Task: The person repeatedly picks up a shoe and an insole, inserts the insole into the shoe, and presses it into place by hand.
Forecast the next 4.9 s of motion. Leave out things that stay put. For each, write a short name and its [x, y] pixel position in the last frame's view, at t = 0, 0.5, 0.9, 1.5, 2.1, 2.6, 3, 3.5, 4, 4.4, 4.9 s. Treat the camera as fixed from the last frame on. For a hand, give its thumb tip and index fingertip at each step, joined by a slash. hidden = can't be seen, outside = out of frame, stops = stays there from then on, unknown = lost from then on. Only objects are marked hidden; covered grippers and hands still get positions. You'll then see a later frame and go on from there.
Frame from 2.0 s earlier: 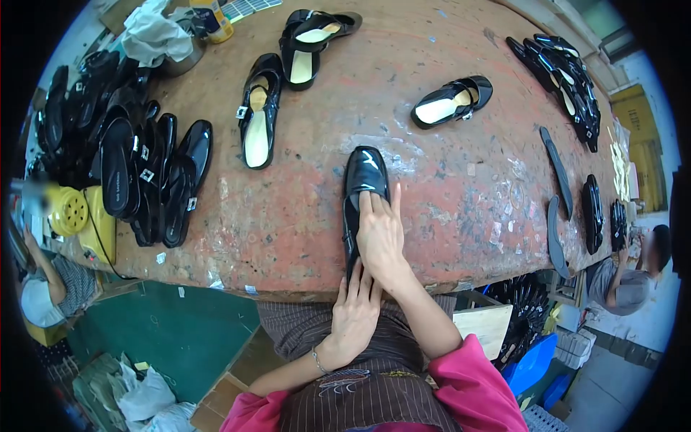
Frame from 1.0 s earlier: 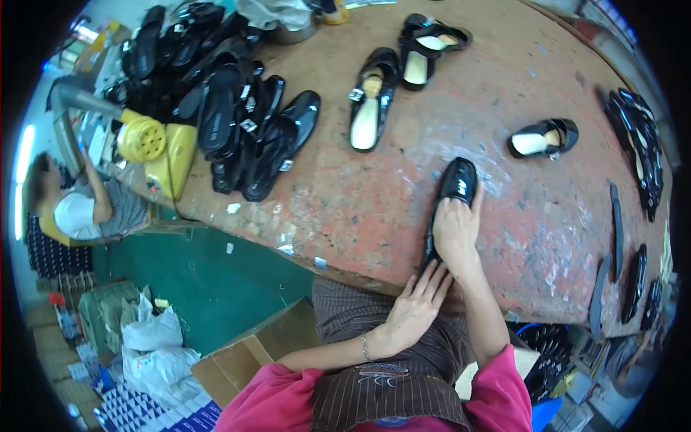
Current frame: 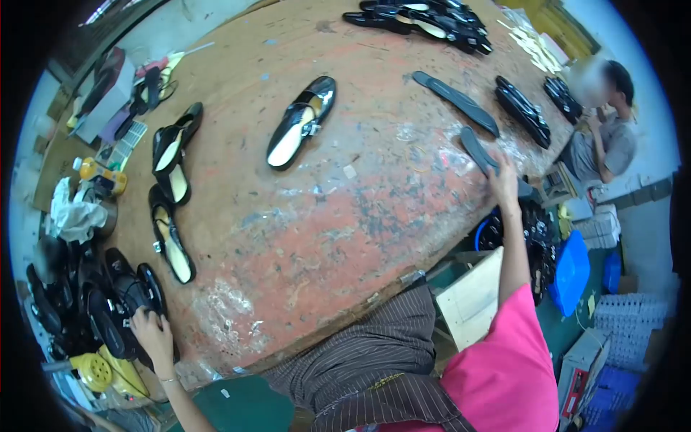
black patent buckle mule: [178, 135] [178, 135] [185, 141] [278, 313] [276, 315] [274, 316] [279, 313] [278, 306] [271, 281] [276, 277] [276, 272]
black insole: [491, 164] [490, 168] [445, 206] [313, 297] [264, 324] [260, 325] [266, 323] [268, 309] [281, 311] [273, 294] [280, 296]
left hand: [159, 318]/[155, 323] [171, 211]/[153, 197] [177, 174]/[173, 165] [251, 352]/[228, 343] [253, 342]/[233, 335] [248, 337]/[236, 334] [239, 334]/[238, 334] [242, 338]/[245, 341] [326, 339]/[309, 325] [333, 331]/[310, 311] [324, 333]/[312, 313]
right hand: [490, 167]/[496, 151] [489, 152]/[491, 160] [467, 175]/[439, 167] [328, 305]/[312, 298] [264, 332]/[263, 331] [268, 329]/[260, 327] [274, 340]/[250, 343] [286, 316]/[269, 309] [308, 321]/[287, 310] [278, 284]/[260, 265] [278, 278]/[264, 252]

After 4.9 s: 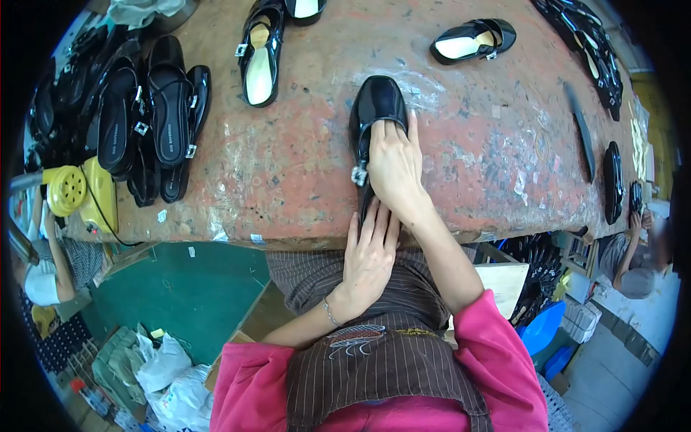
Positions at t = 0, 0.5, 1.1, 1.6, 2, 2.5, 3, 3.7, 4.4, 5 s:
black patent buckle mule: [377, 151] [367, 147] [240, 38] [213, 69] stops
black patent buckle mule: [473, 41] [473, 41] [473, 41] [473, 41] [473, 41] [473, 41] [456, 70] [353, 194] [343, 193] [352, 194]
black insole: [375, 178] hidden hidden [213, 84] stops
black insole: hidden hidden hidden hidden [475, 135] [584, 228] [554, 207] [409, 192] [352, 193] [364, 192]
black insole: [581, 132] [581, 132] [579, 122] [574, 134] [458, 129] [514, 141] stops
left hand: [393, 245]/[394, 216] [396, 244]/[395, 215] [260, 124]/[248, 140] [234, 102]/[220, 107] [479, 179]/[469, 154] [515, 125]/[507, 100] [432, 94]/[425, 81] [310, 217]/[265, 187] [319, 227]/[270, 191] [279, 192]/[275, 195]
right hand: [383, 158]/[381, 122] [367, 145]/[371, 141] [582, 140]/[590, 131] [572, 142]/[578, 132] [499, 192]/[485, 123] [600, 229]/[593, 214] [569, 206]/[553, 192] [394, 215]/[385, 200] [331, 209]/[331, 208] [325, 231]/[305, 210]

